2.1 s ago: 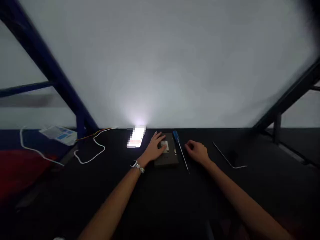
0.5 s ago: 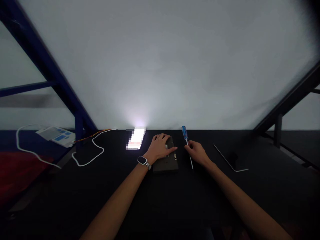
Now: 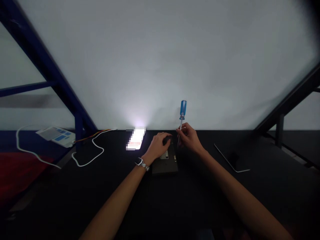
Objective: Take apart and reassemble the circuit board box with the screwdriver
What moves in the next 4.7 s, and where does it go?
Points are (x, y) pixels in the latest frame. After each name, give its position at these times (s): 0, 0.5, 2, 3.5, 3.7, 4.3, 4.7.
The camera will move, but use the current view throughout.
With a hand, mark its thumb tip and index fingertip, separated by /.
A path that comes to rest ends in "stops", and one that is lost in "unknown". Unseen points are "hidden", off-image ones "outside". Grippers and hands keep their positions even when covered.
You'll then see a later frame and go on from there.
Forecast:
left hand: (170, 140)/(173, 136) (171, 141)/(174, 136) (176, 139)/(173, 140) stops
right hand: (178, 130)/(179, 130) (178, 128)/(176, 125) (173, 125)/(175, 127) (173, 128)/(177, 132) (174, 129)/(173, 131) (174, 130)/(173, 130) (174, 130)/(175, 132)

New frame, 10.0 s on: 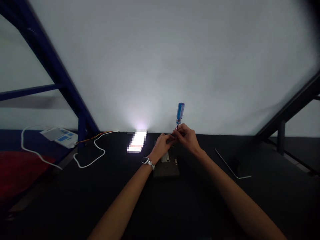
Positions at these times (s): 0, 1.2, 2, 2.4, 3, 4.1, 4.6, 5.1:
blue-handled screwdriver: (178, 124) (181, 122) (189, 132) (179, 144) (182, 149) (188, 158) stops
box base with green circuit board: (166, 159) (167, 158) (166, 158) (167, 158) (173, 157) (173, 157) (173, 157) (175, 153)
left hand: (177, 141)/(177, 140) (175, 143)/(176, 140) (172, 143)/(173, 143) (168, 145)/(171, 144) (175, 145)/(176, 144) (159, 146)/(161, 146) (170, 152)/(169, 144) (168, 149)/(168, 138)
right hand: (175, 131)/(176, 131) (178, 128)/(176, 127) (185, 134)/(185, 135) (176, 145)/(176, 147) (181, 148)/(181, 151) (187, 157)/(191, 160) (178, 157)/(181, 153) (184, 153)/(182, 144)

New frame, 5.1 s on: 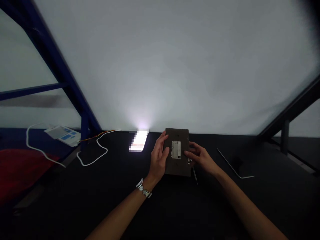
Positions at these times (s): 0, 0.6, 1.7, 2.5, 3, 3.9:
blue-handled screwdriver: (191, 160) (191, 160) (191, 160) (191, 160) (191, 160) (191, 153)
box base with green circuit board: (177, 152) (177, 159) (174, 159) (177, 168) stops
dark metal box cover: hidden (176, 155) hidden (177, 130) (165, 137) (170, 137)
left hand: (170, 148)/(170, 137) (165, 142)/(170, 146) (166, 144)/(166, 150) (171, 159)/(168, 151) (169, 160)/(170, 152) (173, 149)/(171, 147)

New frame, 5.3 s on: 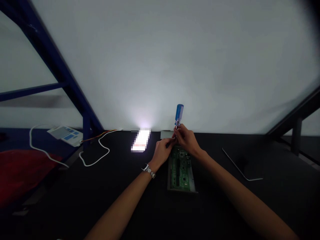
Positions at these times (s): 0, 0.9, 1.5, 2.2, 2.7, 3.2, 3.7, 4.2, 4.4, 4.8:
left hand: (176, 142)/(178, 140) (175, 144)/(175, 141) (172, 149)/(170, 144) (175, 141)/(177, 139) (174, 141)/(176, 139) (172, 151)/(169, 150) (172, 150)/(170, 151) (174, 140)/(177, 136) stops
right hand: (175, 131)/(175, 132) (176, 132)/(174, 133) (175, 132)/(174, 133) (174, 130)/(178, 126) (173, 125)/(180, 128) (175, 125)/(181, 130) (174, 125)/(180, 130) (175, 126)/(179, 128) (175, 127)/(177, 128) (174, 130)/(177, 132)

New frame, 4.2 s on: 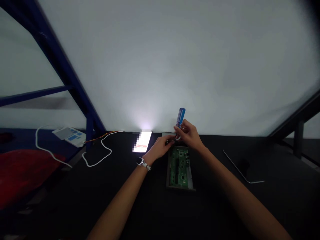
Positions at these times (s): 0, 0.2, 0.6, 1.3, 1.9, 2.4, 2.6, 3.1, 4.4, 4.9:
right hand: (175, 128)/(179, 130) (175, 128)/(178, 129) (174, 132)/(177, 133) (175, 132)/(174, 135) (173, 132)/(176, 135) (175, 132)/(174, 135) (174, 133)/(175, 133) (174, 133)/(174, 136) (174, 133)/(175, 137) (173, 134)/(174, 133)

